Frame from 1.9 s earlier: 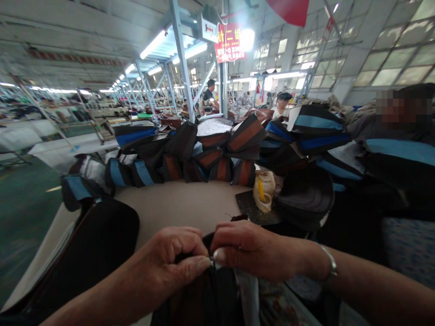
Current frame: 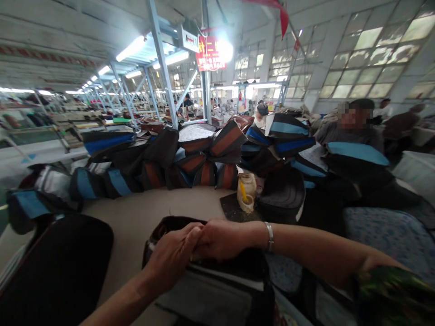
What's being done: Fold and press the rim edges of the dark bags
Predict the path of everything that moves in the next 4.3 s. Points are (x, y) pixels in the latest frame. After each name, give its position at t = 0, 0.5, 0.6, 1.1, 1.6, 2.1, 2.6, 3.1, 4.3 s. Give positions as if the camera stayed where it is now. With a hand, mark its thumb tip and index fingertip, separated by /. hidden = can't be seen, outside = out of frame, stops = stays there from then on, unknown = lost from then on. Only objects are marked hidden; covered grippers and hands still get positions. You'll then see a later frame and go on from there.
dark bag with brown stripe and grey-white lining: (211, 276) (195, 281) (193, 286) (185, 300) (195, 302) (198, 284) (202, 284) stops
left hand: (200, 230)/(206, 236) (192, 233)/(195, 252) (209, 271)/(211, 283) outside (210, 319)/(205, 300) (217, 284)/(211, 290) (215, 280)/(214, 282) (208, 269)/(214, 280) (205, 266)/(208, 280)
right hand: (192, 261)/(201, 263) (231, 303)/(230, 281) (231, 292)/(230, 277) outside/(217, 324) outside/(219, 280) (219, 308)/(220, 276) (222, 280)/(223, 273) (221, 277)/(223, 264) (232, 281)/(232, 287)

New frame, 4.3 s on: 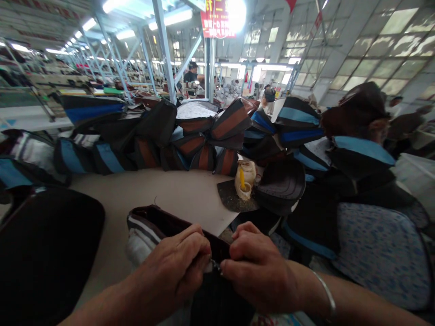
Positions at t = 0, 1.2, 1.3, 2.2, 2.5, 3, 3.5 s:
dark bag with brown stripe and grey-white lining: (197, 272) (218, 288) (222, 291) (192, 293) (198, 287) (195, 279) (199, 285)
left hand: (200, 255)/(203, 269) (201, 255)/(204, 277) (190, 247)/(190, 271) (187, 279)/(182, 282) (178, 280)/(181, 283) (168, 268)/(188, 269) (191, 265)/(184, 288)
right hand: (231, 272)/(230, 278) (225, 262)/(230, 261) (215, 260)/(216, 254) outside/(206, 264) (184, 308)/(199, 256) (198, 264)/(195, 271) (204, 274)/(202, 272)

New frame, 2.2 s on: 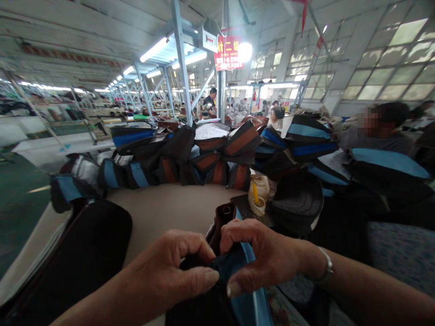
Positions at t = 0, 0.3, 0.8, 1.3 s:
dark bag with brown stripe and grey-white lining: (221, 285) (224, 283) (222, 275) (224, 283)
left hand: (216, 274)/(211, 279) (208, 276)/(209, 280) (200, 264)/(216, 268) (217, 265)/(211, 287)
right hand: (234, 320)/(230, 264) (217, 294)/(224, 257) (224, 262)/(223, 267) (229, 273)/(227, 272)

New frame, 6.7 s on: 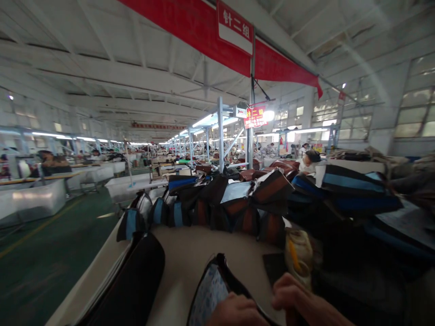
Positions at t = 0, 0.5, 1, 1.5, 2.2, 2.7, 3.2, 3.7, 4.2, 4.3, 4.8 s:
dark bag with brown stripe and blue patterned lining: (221, 294) outside outside outside outside (250, 308) (261, 309) (231, 301) outside outside outside
left hand: outside outside outside outside outside outside (244, 296)/(239, 308) (240, 297)/(235, 296) (238, 324)/outside (240, 317)/outside (246, 323)/outside
right hand: outside/(276, 317) outside outside outside outside outside (281, 307)/(258, 294) outside/(250, 303) outside/(256, 322) outside/(254, 321) (252, 325)/(254, 321)

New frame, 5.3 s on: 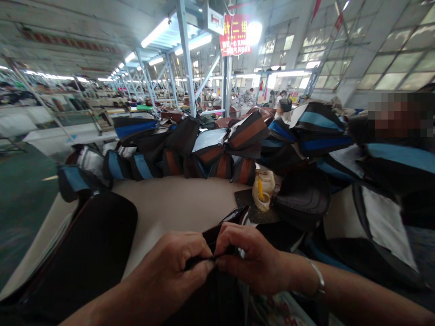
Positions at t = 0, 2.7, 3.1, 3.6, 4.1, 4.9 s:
dark bag with brown stripe and blue patterned lining: (214, 285) (156, 253) (177, 244) (186, 248) (231, 272) (230, 272)
left hand: (210, 266)/(207, 280) (201, 231)/(195, 238) (194, 221)/(191, 236) (231, 275)/(211, 268) (236, 258)/(232, 260) (232, 246)/(235, 262)
right hand: (221, 266)/(224, 264) (212, 260)/(217, 254) (218, 266)/(224, 261) (225, 270)/(232, 261) (246, 274)/(243, 249) (245, 249)/(245, 249)

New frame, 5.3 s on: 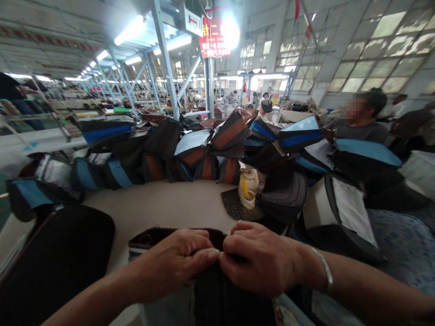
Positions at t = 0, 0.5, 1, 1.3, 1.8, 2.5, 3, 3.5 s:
dark bag with brown stripe and blue patterned lining: (207, 285) (225, 282) (196, 270) (188, 283) (182, 291) (188, 286) (186, 282) (182, 280)
left hand: (220, 251)/(208, 278) (219, 263)/(211, 280) (168, 253)/(158, 274) (174, 302)/(178, 295) (177, 296)/(180, 304) (176, 284)/(177, 292) (174, 281)/(177, 301) unknown
right hand: (226, 262)/(234, 268) (231, 265)/(235, 266) (211, 262)/(205, 247) (192, 274)/(200, 271) (192, 280)/(198, 266) (195, 280)/(196, 276) (193, 285)/(196, 270) (195, 287)/(197, 295)

